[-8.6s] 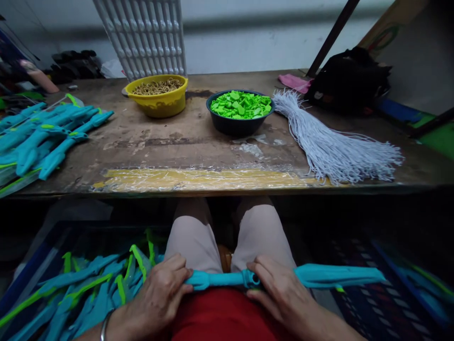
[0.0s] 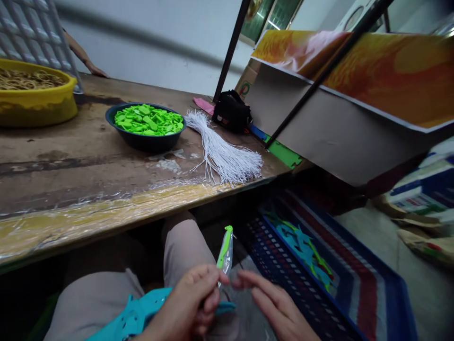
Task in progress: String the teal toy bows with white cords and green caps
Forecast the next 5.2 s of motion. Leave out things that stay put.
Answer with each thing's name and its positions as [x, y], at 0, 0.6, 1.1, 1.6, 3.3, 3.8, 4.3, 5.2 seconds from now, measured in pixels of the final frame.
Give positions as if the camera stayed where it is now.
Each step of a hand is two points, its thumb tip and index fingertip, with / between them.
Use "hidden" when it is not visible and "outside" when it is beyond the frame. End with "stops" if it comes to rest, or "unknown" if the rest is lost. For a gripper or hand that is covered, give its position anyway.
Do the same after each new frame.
teal toy bow with green limbs: [138, 315] [147, 309] [215, 265] [226, 264] hidden hidden [61, 312] [8, 319]
white cord: [226, 294] [244, 288] [236, 252] [244, 232] hidden [26, 287] outside outside
left hand: [221, 265]/[224, 281] [232, 283]/[230, 286] [232, 230]/[232, 229] [244, 227]/[246, 219] unknown
right hand: [245, 284]/[234, 269] [236, 248]/[231, 246] [237, 228]/[231, 235] [244, 228]/[237, 231] unknown

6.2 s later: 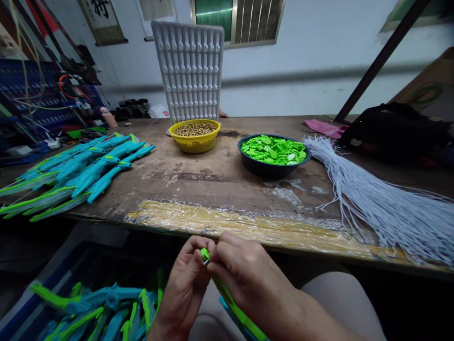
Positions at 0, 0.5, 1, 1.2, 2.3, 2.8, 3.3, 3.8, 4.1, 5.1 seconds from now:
teal toy bow with green limbs: [238, 317] outside outside outside outside outside outside outside outside [210, 309]
white cord: [206, 262] [235, 271] [266, 280] [248, 278] [238, 279] [229, 277] [220, 275] outside outside [220, 266]
left hand: [202, 248]/[206, 249] [218, 237]/[212, 238] [221, 241]/[221, 243] [216, 247]/[216, 251] [215, 250]/[217, 261] [217, 251]/[215, 260] [217, 253]/[215, 268] [217, 254]/[214, 272] [217, 253]/[213, 273] [214, 251]/[212, 271]
right hand: [212, 259]/[216, 273] [218, 243]/[217, 253] [210, 205]/[205, 210] [209, 211]/[210, 216] [215, 253]/[217, 257] [224, 253]/[222, 266] [221, 252]/[220, 262] [222, 258]/[217, 268] [226, 257]/[222, 265] [229, 266]/[228, 273]

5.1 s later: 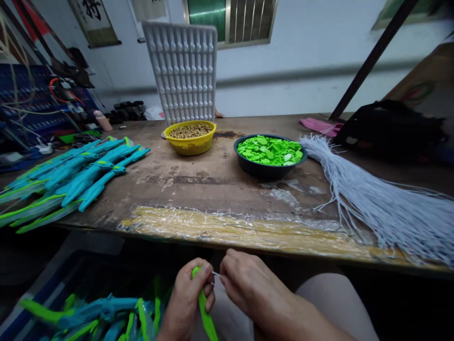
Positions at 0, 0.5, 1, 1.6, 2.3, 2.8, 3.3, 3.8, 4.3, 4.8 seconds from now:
teal toy bow with green limbs: [207, 322] [174, 305] [153, 295] outside [287, 287] [288, 246] [287, 251] [280, 252] [264, 250] [265, 263]
white cord: [217, 275] [237, 282] [251, 287] [245, 286] [230, 248] [154, 257] [162, 274] [162, 277] [155, 289] [161, 269]
small green plastic cap: hidden hidden hidden [288, 293] outside [411, 325] [342, 279] [322, 267] [301, 255] [296, 278]
right hand: [227, 274]/[226, 282] [214, 198]/[216, 200] [245, 154]/[248, 153] [288, 298]/[280, 284] outside unknown

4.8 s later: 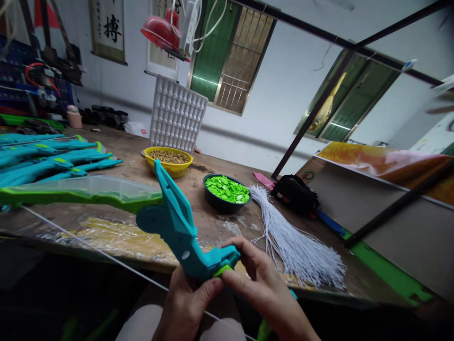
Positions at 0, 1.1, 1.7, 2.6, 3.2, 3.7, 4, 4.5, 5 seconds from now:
teal toy bow with green limbs: [207, 263] [117, 212] [148, 232] [182, 261] [186, 285] [184, 288] [185, 285] [184, 297] [186, 292]
white cord: [124, 265] hidden [175, 224] [214, 291] outside [241, 282] [241, 270] [247, 250] [247, 249]
small green plastic cap: [223, 272] [109, 209] hidden hidden hidden hidden hidden hidden hidden
small green plastic cap: hidden hidden hidden [203, 247] [203, 267] [201, 265] [198, 265] [197, 292] [196, 295]
left hand: [223, 275]/[222, 256] [113, 217]/[126, 203] [134, 216]/[169, 223] [176, 233]/[201, 262] [191, 252]/[212, 295] [201, 281]/[206, 296] [203, 278]/[209, 283] [210, 314]/[204, 306] [205, 312]/[199, 311]
right hand: [225, 273]/[223, 255] [224, 191]/[226, 190] [226, 181]/[228, 181] [202, 247]/[203, 242] [205, 254]/[204, 257] [204, 257]/[201, 257] [200, 264]/[193, 255] [196, 297]/[193, 285] [201, 295]/[196, 288]

